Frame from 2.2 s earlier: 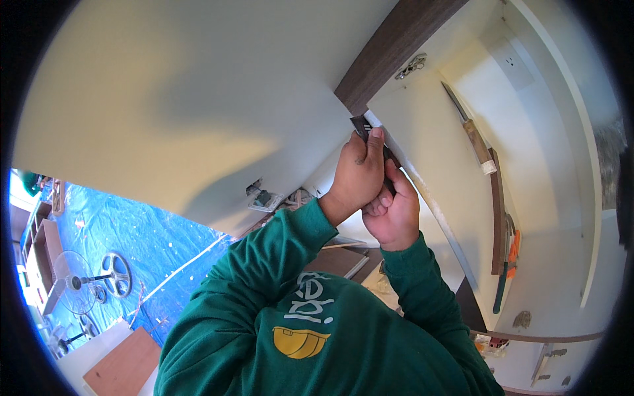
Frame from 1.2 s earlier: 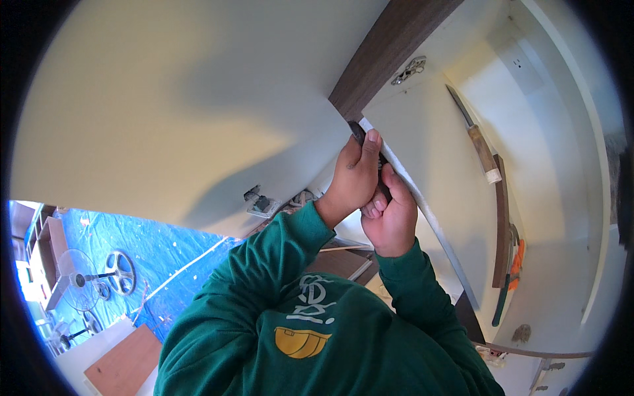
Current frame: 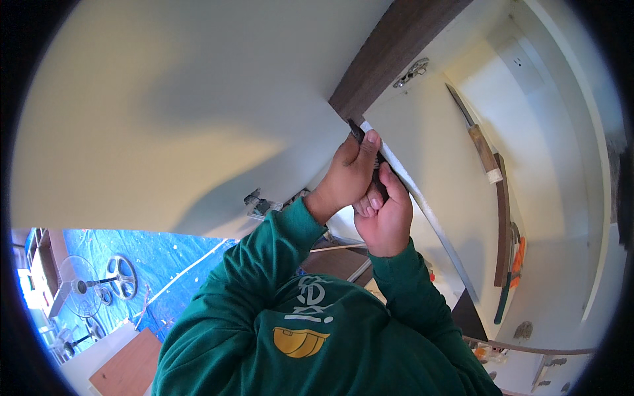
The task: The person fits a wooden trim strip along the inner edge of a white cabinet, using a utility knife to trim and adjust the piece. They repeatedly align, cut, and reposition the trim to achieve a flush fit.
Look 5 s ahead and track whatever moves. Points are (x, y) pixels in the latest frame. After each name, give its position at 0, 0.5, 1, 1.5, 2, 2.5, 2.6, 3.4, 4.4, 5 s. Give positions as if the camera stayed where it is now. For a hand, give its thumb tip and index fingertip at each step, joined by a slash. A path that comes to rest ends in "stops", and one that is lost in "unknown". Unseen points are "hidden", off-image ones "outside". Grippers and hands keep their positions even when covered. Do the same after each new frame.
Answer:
black MaxSell flat blade tool: (371, 158) (390, 195) (404, 232) (407, 235) (404, 211) (379, 162) (379, 160) (376, 156) (372, 152) (365, 153)
left hand: (372, 133)/(380, 145) (341, 148)/(355, 144) (354, 133)/(368, 130) (367, 119)/(368, 118) (341, 145)/(359, 148) (383, 158)/(387, 177) (381, 154)/(382, 173) (378, 143)/(372, 159) (376, 135)/(373, 158) (363, 134)/(366, 149)
right hand: (388, 164)/(379, 168) (406, 205)/(393, 212) (418, 243)/(407, 250) (421, 247)/(407, 255) (419, 222)/(402, 234) (402, 175)/(390, 192) (401, 173)/(390, 189) (395, 166)/(383, 172) (389, 161)/(382, 168) (383, 161)/(375, 162)

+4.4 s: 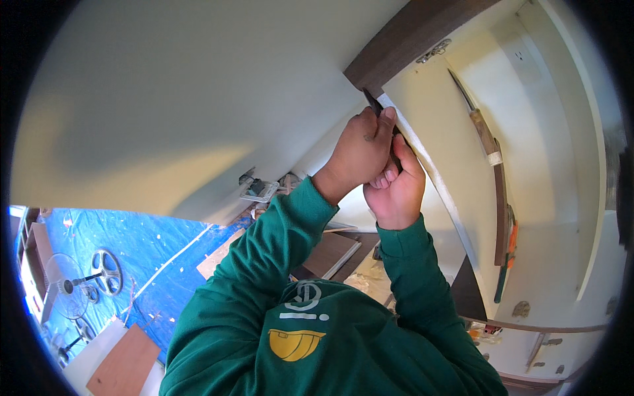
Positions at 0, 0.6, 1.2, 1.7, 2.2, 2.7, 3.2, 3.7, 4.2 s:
black MaxSell flat blade tool: (384, 127) (378, 128) (378, 123) (377, 122) (371, 120) (371, 116) (369, 116) (369, 111) (370, 109)
left hand: (390, 110)/(383, 134) (377, 108)/(377, 124) (379, 101)/(375, 124) (377, 99)/(381, 116) (372, 106)/(374, 120) (372, 103)/(369, 113) (369, 104)/(372, 115) (370, 111)/(372, 116) (367, 104)/(363, 109)
right hand: (402, 137)/(396, 143) (395, 136)/(387, 137) (394, 134)/(386, 137) (395, 129)/(385, 133) (388, 132)/(384, 131) (387, 125)/(383, 133) (385, 126)/(383, 135) (384, 123)/(381, 128) (383, 117)/(379, 128)

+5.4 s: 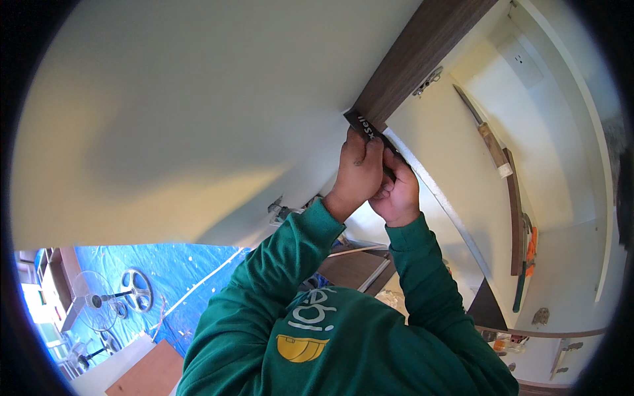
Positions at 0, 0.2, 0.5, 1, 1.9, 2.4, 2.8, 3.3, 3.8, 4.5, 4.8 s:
black MaxSell flat blade tool: (371, 139) (371, 139) (371, 141) (379, 275) hidden hidden hidden hidden hidden hidden hidden
left hand: (373, 138)/(368, 131) (374, 139)/(373, 129) (370, 142)/(371, 136) (358, 116)/(362, 110) (344, 195)/(338, 201) (340, 107)/(347, 108) (340, 99)/(345, 111) (337, 102)/(344, 117) (341, 97)/(350, 110) (362, 124)/(367, 124) (359, 125)/(364, 126)
right hand: (389, 150)/(382, 150) (389, 149)/(383, 152) (389, 150)/(383, 160) (382, 273)/(380, 280) (384, 309)/(388, 310) (381, 315)/(385, 315) (375, 312)/(378, 314) (376, 308)/(379, 312) (373, 302)/(376, 304) (378, 309)/(380, 312) (379, 312)/(382, 315)

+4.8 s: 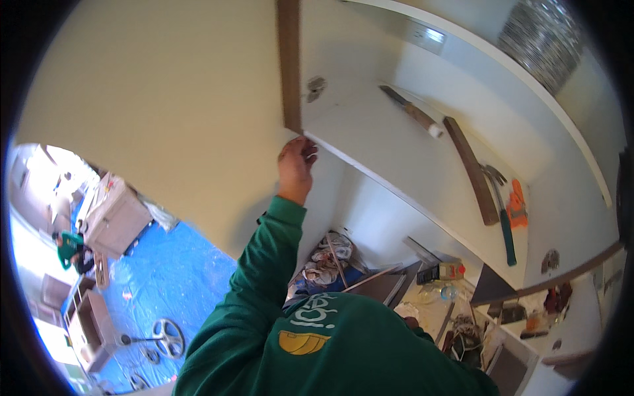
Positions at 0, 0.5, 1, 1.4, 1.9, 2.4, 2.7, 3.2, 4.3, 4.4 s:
black MaxSell flat blade tool: hidden (394, 326) (398, 317) (384, 283) (350, 256) (387, 170) (393, 139) (394, 117) stops
left hand: (299, 140)/(304, 139) (293, 139)/(300, 136) (306, 178)/(314, 175) (274, 284)/(264, 291) (210, 282)/(211, 291) (147, 187)/(125, 180) (154, 183)/(130, 179) (157, 186)/(130, 175) (169, 189)/(136, 174) (170, 189)/(137, 173)
right hand: (396, 322)/(402, 325) (390, 326)/(395, 332) (396, 317)/(395, 322) (394, 287)/(389, 288) (362, 264)/(352, 263) (401, 184)/(388, 184) (406, 155)/(400, 148) (401, 129)/(400, 124) (397, 129)/(399, 124) (396, 129)/(397, 125)

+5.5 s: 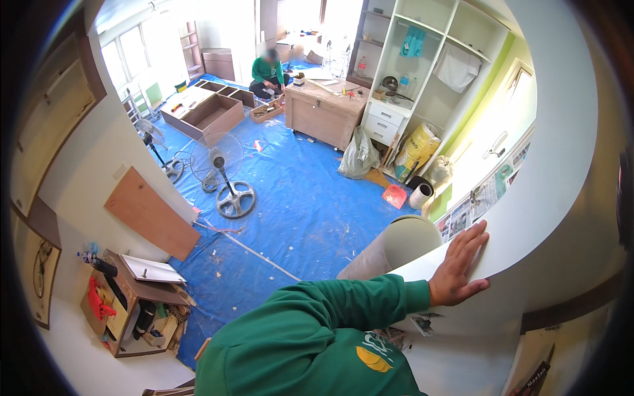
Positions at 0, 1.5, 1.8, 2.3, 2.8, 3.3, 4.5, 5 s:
right hand: (525, 384)/(521, 389) (531, 388)/(532, 384) (528, 387)/(534, 381) stops

